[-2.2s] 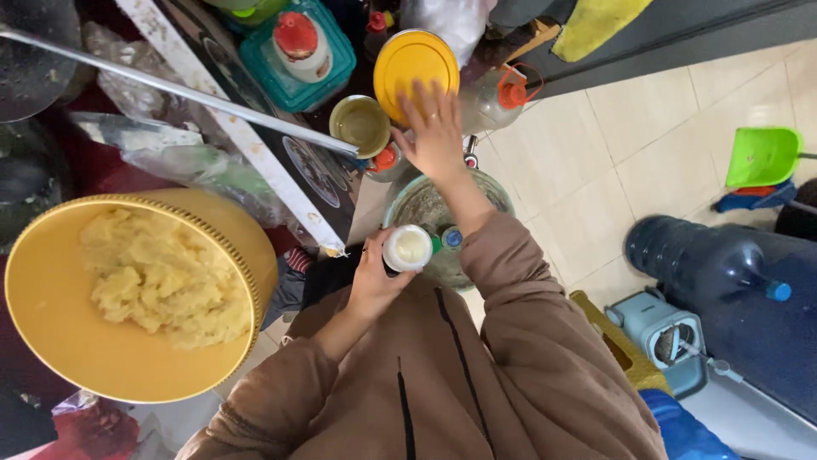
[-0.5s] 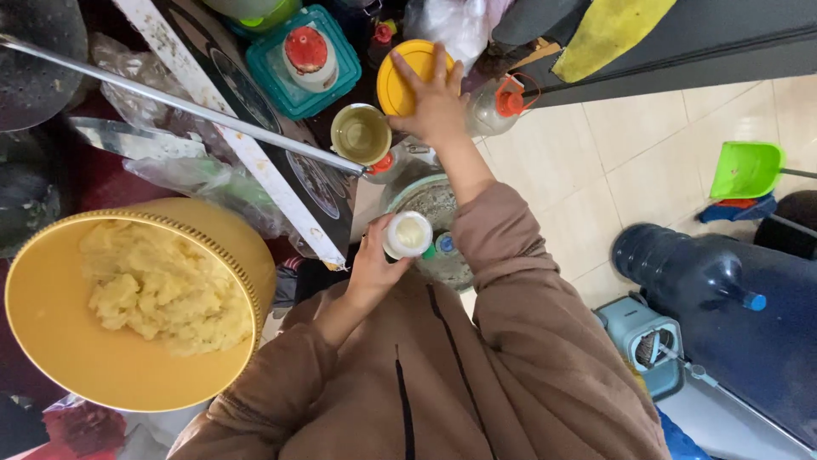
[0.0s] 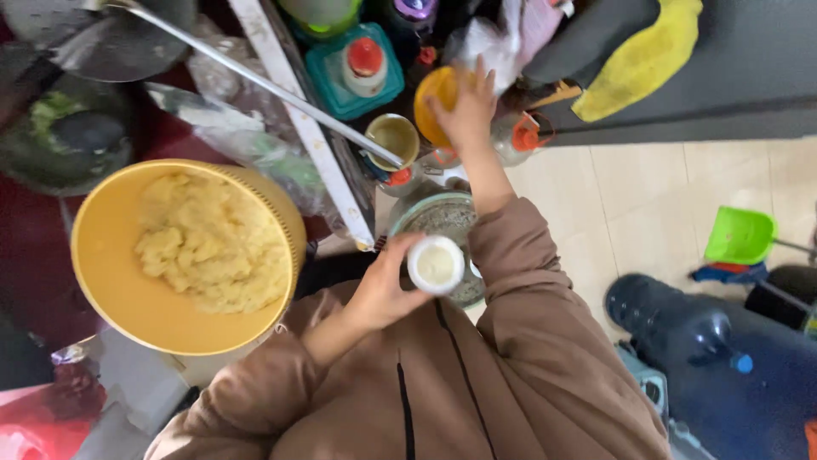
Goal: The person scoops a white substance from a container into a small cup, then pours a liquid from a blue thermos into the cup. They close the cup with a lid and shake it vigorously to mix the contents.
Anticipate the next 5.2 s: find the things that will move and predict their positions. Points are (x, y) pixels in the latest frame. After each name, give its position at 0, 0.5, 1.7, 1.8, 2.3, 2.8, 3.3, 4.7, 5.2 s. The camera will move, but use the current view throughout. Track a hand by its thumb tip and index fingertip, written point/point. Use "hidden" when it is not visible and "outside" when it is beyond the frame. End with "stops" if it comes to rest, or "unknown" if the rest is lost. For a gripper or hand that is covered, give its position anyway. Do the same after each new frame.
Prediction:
baby bottle: (435, 266) (146, 438) (58, 289) (47, 295) stops
blue thermos: (411, 23) (403, 4) outside outside outside outside outside (70, 444) (72, 404)
purple and silver thermos lid: (415, 5) outside outside outside hidden outside outside outside (150, 409)
left hand: (438, 289)/(422, 236) (199, 413)/(149, 398) (117, 286)/(19, 287) (120, 298)/outside outside outside outside outside/(4, 418) outside/(2, 377)
right hand: (427, 98)/(455, 59) (402, 34)/outside outside outside unknown

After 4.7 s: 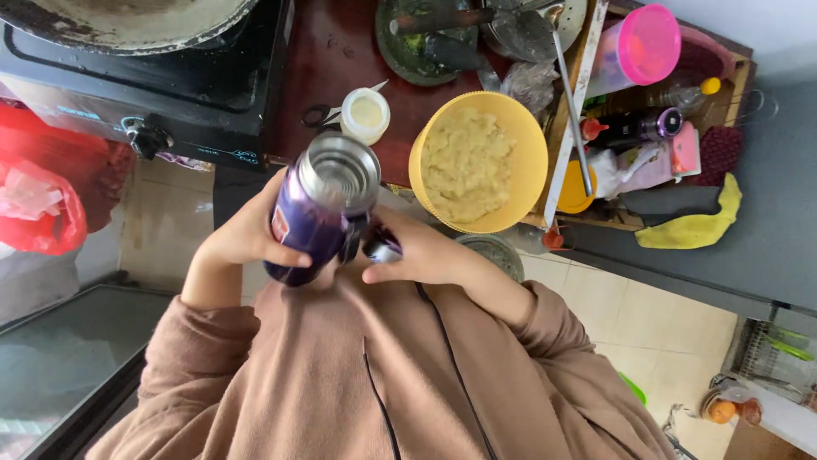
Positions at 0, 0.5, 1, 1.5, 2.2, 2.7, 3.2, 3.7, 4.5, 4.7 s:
blue thermos: (313, 217) (316, 191) (308, 185) (304, 177) (302, 173) (300, 174) (295, 179) (293, 184) stops
purple and silver thermos lid: (382, 245) (357, 231) (345, 230) (340, 228) (337, 225) (336, 226) (335, 230) (336, 235) (343, 237) (344, 237)
left hand: (313, 273)/(315, 168) (332, 232)/(305, 142) (325, 221)/(297, 136) (321, 209)/(296, 123) (321, 207)/(298, 124) (321, 208)/(298, 125) (318, 214)/(293, 131) (320, 219)/(288, 136) (328, 219)/(290, 137) (328, 220)/(289, 138)
right hand: (355, 282)/(351, 211) (346, 203)/(342, 206) (337, 199)/(327, 193) (332, 197)/(321, 199) (327, 189)/(314, 196) (328, 188)/(318, 201) (325, 193)/(315, 206) (323, 200)/(315, 211) (327, 197)/(319, 215) (327, 198)/(325, 220)

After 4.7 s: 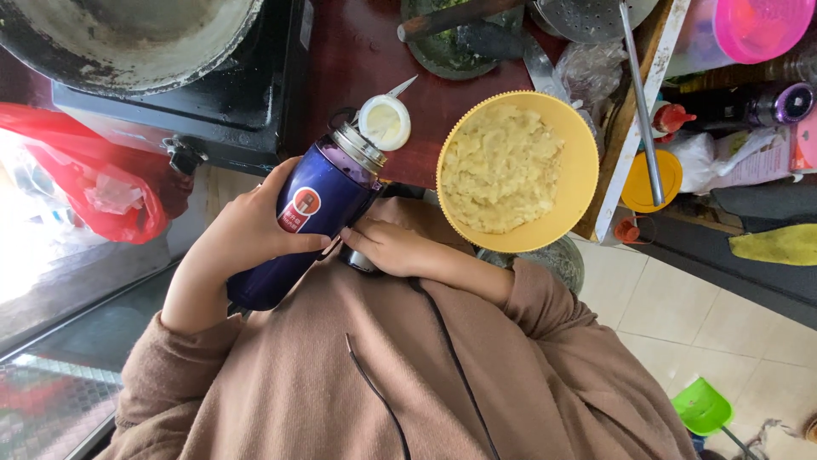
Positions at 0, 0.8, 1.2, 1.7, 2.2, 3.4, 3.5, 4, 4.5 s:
blue thermos: (308, 215) (306, 216) (304, 214) (299, 216) (294, 216) (295, 215) (296, 213) (332, 199) (352, 220)
purple and silver thermos lid: (360, 258) (358, 258) (354, 257) (350, 257) (345, 258) (347, 258) (349, 255) (385, 245) (407, 199)
left hand: (335, 251)/(304, 160) (335, 251)/(300, 161) (333, 249)/(298, 159) (330, 250)/(294, 157) (324, 250)/(290, 157) (328, 249)/(291, 154) (328, 247)/(293, 151) (343, 242)/(320, 146) (350, 278)/(360, 159)
right hand: (339, 223)/(345, 237) (339, 225)/(340, 234) (339, 225)/(338, 236) (334, 228)/(331, 231) (326, 227)/(329, 238) (327, 228)/(330, 236) (327, 225)/(331, 236) (361, 227)/(367, 208) (368, 235)/(378, 143)

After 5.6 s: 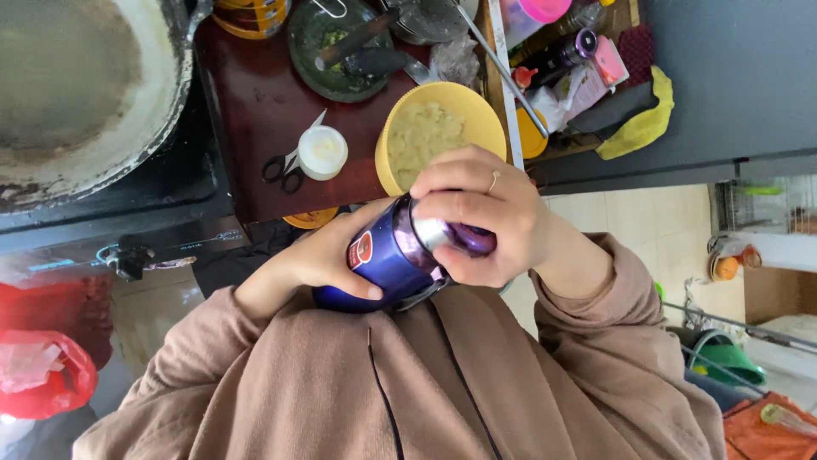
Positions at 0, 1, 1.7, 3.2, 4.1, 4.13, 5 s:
blue thermos: (380, 259) (416, 268) (544, 269) (571, 47) (518, 65) (517, 65) (526, 65)
purple and silver thermos lid: (457, 230) (516, 257) (621, 260) (605, 31) (528, 54) (528, 54) (529, 61)
left hand: (379, 298)/(406, 197) (405, 298)/(460, 228) (526, 320)/(544, 223) (437, 193)/(430, 172) (379, 210)/(377, 195) (376, 210)/(374, 195) (350, 219)/(342, 216)
right hand: (429, 248)/(414, 216) (495, 298)/(508, 222) (610, 251)/(600, 228) (581, 27)/(596, 19) (515, 56)/(530, 39) (514, 57)/(528, 39) (557, 80)/(571, 59)

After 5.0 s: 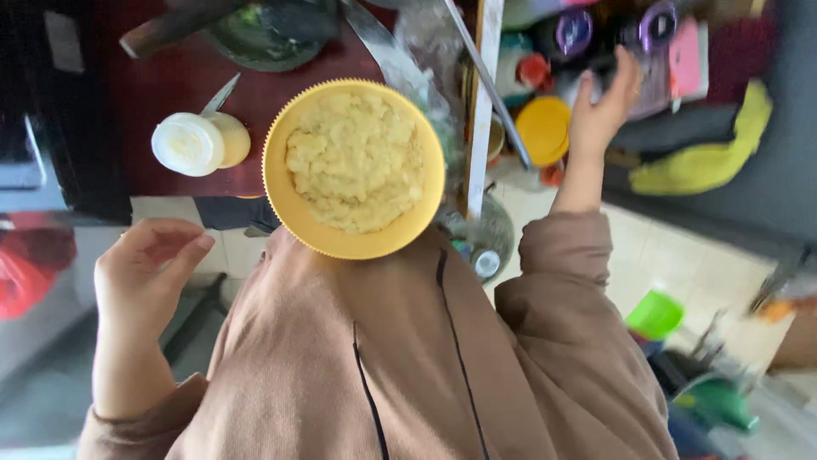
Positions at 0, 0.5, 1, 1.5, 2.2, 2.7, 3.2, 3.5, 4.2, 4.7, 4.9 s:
baby bottle: (202, 143) (202, 143) (202, 143) (202, 143) (202, 143) (202, 143) (202, 143) (202, 143) (191, 187) (150, 215) (146, 239)
white bottle lid with nipple: (486, 263) (486, 263) (491, 259) (469, 269) (470, 274) (476, 280) (545, 285) (490, 241) (106, 209) outside outside
left hand: (207, 240)/(197, 234) (209, 231)/(218, 220) (218, 236)/(226, 227) (223, 233)/(225, 230) (234, 228)/(237, 218) (234, 230)/(240, 218) (220, 208)/(192, 183) (239, 175)/(150, 141) (221, 218)/(158, 158) (181, 255)/(98, 181) (175, 283)/(88, 210)
right hand: (592, 74)/(619, 49) (500, 286)/(505, 293) (474, 265)/(477, 264) (475, 257)/(503, 266) (460, 264)/(487, 285) (469, 269)/(491, 287) (560, 288)/(554, 274) (558, 239)/(532, 204) (150, 221)/(154, 81) (80, 337)/outside outside

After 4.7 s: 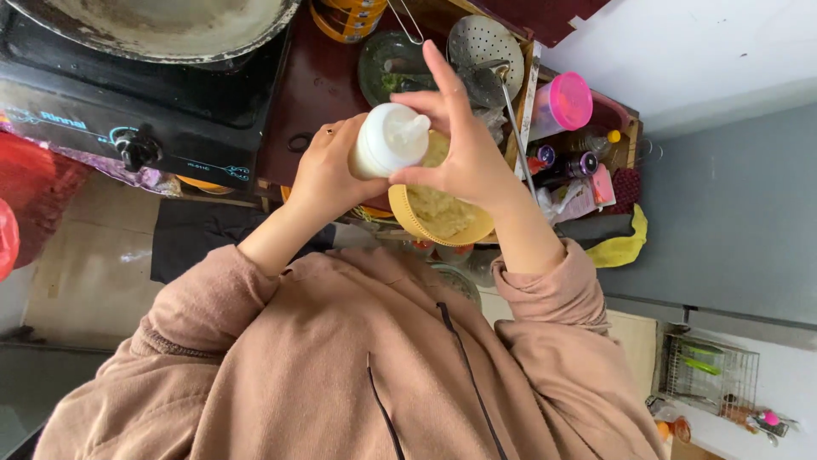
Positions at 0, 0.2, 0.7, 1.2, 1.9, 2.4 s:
baby bottle: (373, 152) (382, 160) (378, 214) (374, 283) (392, 291) (394, 209)
white bottle lid with nipple: (398, 135) (404, 149) (400, 211) (425, 238) (423, 307) (414, 192)
left hand: (390, 181)/(371, 115) (395, 192)/(379, 123) (388, 254)/(391, 181) (371, 302)/(419, 269) (391, 332)/(422, 246) (417, 240)/(393, 164)
right hand: (387, 182)/(433, 49) (396, 179)/(446, 55) (386, 262)/(418, 103) (436, 328)/(434, 109) (387, 332)/(466, 219) (413, 224)/(503, 159)

